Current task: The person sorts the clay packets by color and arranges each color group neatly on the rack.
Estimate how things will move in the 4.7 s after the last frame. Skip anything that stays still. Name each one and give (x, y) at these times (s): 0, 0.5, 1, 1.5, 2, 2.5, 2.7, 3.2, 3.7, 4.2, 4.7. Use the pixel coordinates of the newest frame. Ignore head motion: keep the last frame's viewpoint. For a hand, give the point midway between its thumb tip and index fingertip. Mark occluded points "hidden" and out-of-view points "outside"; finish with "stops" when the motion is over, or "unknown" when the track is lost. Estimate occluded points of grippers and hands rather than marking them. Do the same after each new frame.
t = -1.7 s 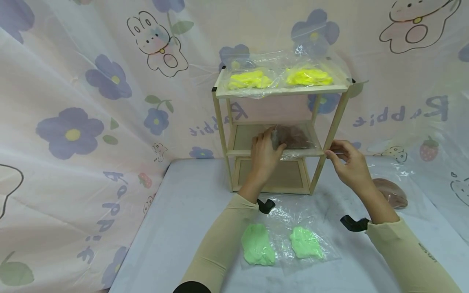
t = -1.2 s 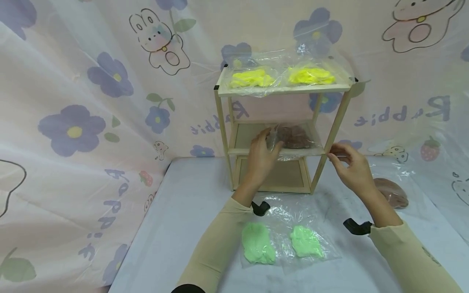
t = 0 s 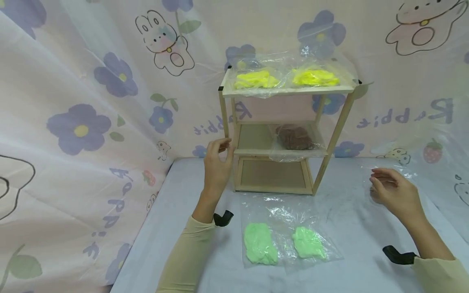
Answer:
brown clay packet: (377, 194) (377, 194) (377, 194) (388, 192) (387, 190) (380, 189) (377, 189) (367, 189) (362, 189) (360, 184) (365, 176)
right hand: (377, 176) (399, 184) (409, 193) (406, 203) (404, 205) (399, 205) (396, 201) (391, 196) (385, 190) (380, 185) (390, 184)

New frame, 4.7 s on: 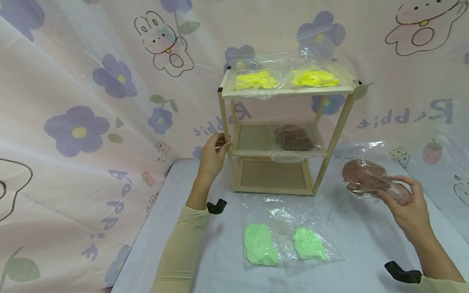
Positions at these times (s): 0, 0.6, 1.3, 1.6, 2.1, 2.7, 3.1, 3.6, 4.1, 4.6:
brown clay packet: (366, 177) (381, 171) (361, 177) (332, 171) (304, 157) (282, 144) (272, 139) (269, 137) (268, 137) (261, 140)
right hand: (391, 185) (407, 187) (389, 199) (357, 192) (324, 172) (298, 151) (285, 142) (277, 135) (275, 135) (277, 143)

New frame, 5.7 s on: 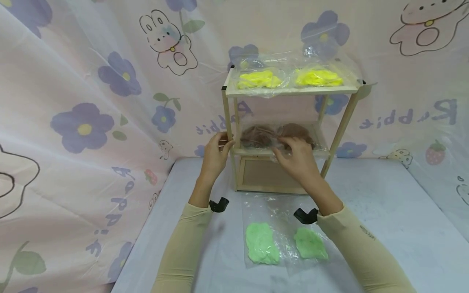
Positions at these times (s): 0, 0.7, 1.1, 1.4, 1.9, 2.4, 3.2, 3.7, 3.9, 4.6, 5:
smaller green clay packet: (311, 243) (311, 243) (311, 243) (311, 243) (311, 243) (311, 243) (311, 242) (310, 243) (309, 241) (294, 210) (283, 194)
right hand: (278, 144) (304, 173) (311, 198) (313, 214) (321, 239) (326, 252) (322, 253) (322, 250) (322, 246) (308, 217) (296, 202)

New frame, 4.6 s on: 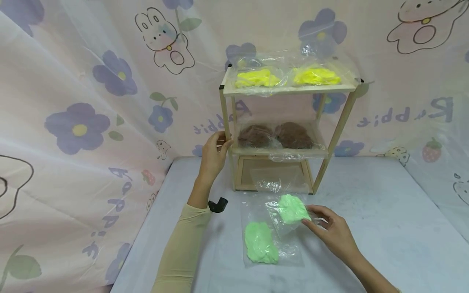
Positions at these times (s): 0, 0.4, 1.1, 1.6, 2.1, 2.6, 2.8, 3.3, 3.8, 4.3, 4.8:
smaller green clay packet: (293, 209) (282, 194) (270, 177) (264, 176) (259, 175) stops
right hand: (307, 216) (295, 201) (282, 184) (274, 181) (268, 179) (267, 179) (267, 178) (268, 179) (269, 195) (274, 222) (271, 248)

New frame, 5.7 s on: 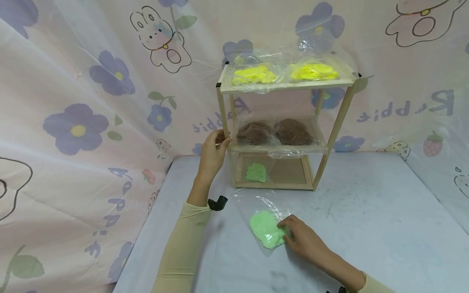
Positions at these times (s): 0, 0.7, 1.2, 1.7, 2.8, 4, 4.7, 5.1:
larger green clay packet: (268, 229) (270, 224) (269, 225) (272, 230) (274, 229) (286, 182) (289, 171) (286, 170)
right hand: (284, 235) (279, 234) (280, 236) (283, 238) (287, 234) (297, 193) (297, 179) (294, 177)

